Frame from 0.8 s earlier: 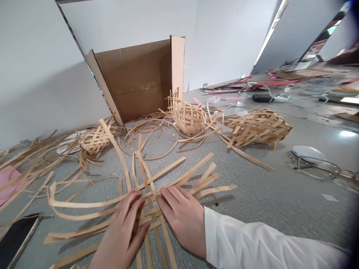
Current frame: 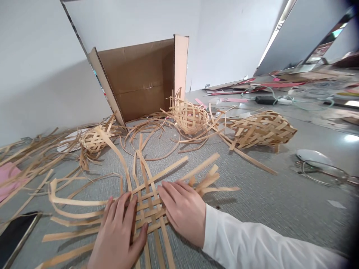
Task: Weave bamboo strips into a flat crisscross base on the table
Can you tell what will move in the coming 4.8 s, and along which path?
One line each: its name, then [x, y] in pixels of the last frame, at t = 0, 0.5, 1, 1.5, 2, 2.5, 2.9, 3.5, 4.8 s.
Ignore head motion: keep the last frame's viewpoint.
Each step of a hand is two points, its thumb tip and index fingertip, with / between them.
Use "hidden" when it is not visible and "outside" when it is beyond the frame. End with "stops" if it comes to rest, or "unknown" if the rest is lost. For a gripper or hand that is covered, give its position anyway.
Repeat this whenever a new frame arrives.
long flat bamboo strip: hidden hidden hidden hidden [207, 131] [216, 119] [251, 95] hidden hidden
crisscross woven bamboo base: [146, 209] [145, 208] [145, 208] [142, 205] [142, 205] [142, 205] [142, 205] [142, 205] [150, 221]
left hand: [143, 220]/[140, 197] [142, 219]/[139, 199] [141, 220]/[139, 198] [138, 215]/[138, 191] [138, 216]/[138, 190] [138, 217]/[137, 190] [139, 217]/[139, 190] [138, 217]/[138, 191] [147, 234]/[150, 203]
right hand: [163, 202]/[156, 186] [159, 199]/[149, 181] [160, 199]/[151, 183] [190, 197]/[165, 197] [185, 142]/[186, 142] [203, 103]/[199, 103] [279, 42]/[276, 46] unknown

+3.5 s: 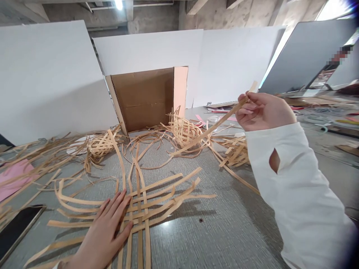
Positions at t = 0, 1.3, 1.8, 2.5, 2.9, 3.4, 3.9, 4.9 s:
long flat bamboo strip: hidden [318, 89] [194, 150] [161, 133] [137, 214] [149, 246] [150, 247] [151, 247]
crisscross woven bamboo base: [135, 209] [137, 223] [129, 221] stops
left hand: [128, 220]/[131, 195] [134, 237]/[139, 207] [133, 235]/[138, 205] [132, 226]/[134, 198] [130, 224]/[131, 200] stops

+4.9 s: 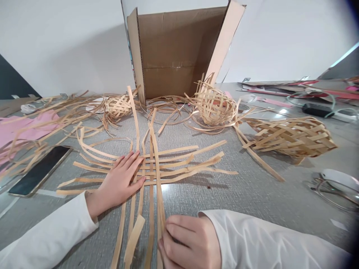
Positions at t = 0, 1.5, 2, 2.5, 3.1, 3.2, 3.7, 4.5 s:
long flat bamboo strip: [159, 194] hidden hidden [247, 138] [169, 161] [173, 158] [166, 163] [172, 168]

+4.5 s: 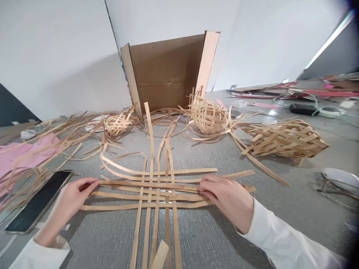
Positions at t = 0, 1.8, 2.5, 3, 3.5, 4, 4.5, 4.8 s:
long flat bamboo strip: [177, 183] [198, 165] [181, 170] [172, 176] [182, 174] [191, 177] [215, 174] [220, 177]
left hand: [100, 182]/[100, 183] [112, 98]/[115, 105] [134, 110]/[138, 118] [120, 106]/[124, 115] [148, 114]/[149, 125] [156, 121]/[161, 123] [191, 176]/[192, 179] [191, 179]/[188, 178]
right hand: [203, 185]/[204, 197] [222, 226]/[220, 234] [200, 212]/[183, 205] [191, 216]/[179, 211] [205, 205]/[188, 198] [207, 204]/[191, 199] [217, 184]/[207, 174] [219, 179]/[208, 171]

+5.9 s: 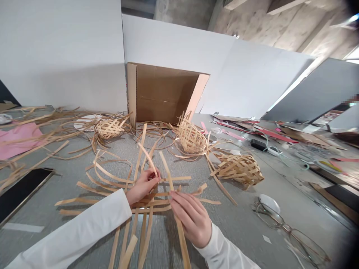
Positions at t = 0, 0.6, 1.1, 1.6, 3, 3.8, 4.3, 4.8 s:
long flat bamboo strip: [175, 202] [160, 210] [159, 204] [164, 206] [176, 198] [179, 198] [187, 187] [195, 187]
left hand: [164, 175]/[162, 179] [167, 176]/[163, 180] [159, 166]/[158, 176] [160, 171]/[160, 180] [162, 192]/[167, 194] [158, 188]/[165, 192] [161, 191]/[164, 195] [158, 194]/[162, 196]
right hand: [178, 207]/[169, 202] [162, 211]/[157, 210] [172, 214]/[165, 215] [169, 220]/[164, 221] [177, 197]/[175, 191] [180, 194]/[180, 191] [192, 190]/[193, 186] [195, 190]/[195, 183]

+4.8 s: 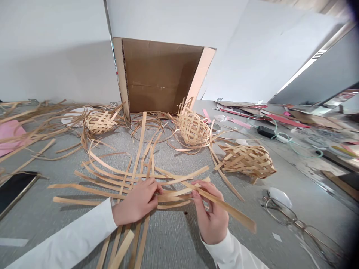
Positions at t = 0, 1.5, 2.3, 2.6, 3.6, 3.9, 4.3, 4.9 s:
long flat bamboo strip: [196, 189] [208, 189] [217, 198] [219, 203] [224, 198] [227, 195] [228, 198] [224, 202]
left hand: [155, 194]/[160, 197] [164, 194]/[168, 192] [164, 196]/[164, 196] [166, 197]/[164, 197] [167, 194]/[163, 199] [170, 198]/[162, 198] [170, 200]/[161, 199] [166, 195]/[163, 197]
right hand: [197, 192]/[197, 184] [198, 187]/[207, 179] [216, 199]/[211, 194] [214, 203]/[208, 195] [223, 199]/[221, 189] [226, 191]/[220, 185] [222, 193]/[216, 189] [217, 200]/[216, 193]

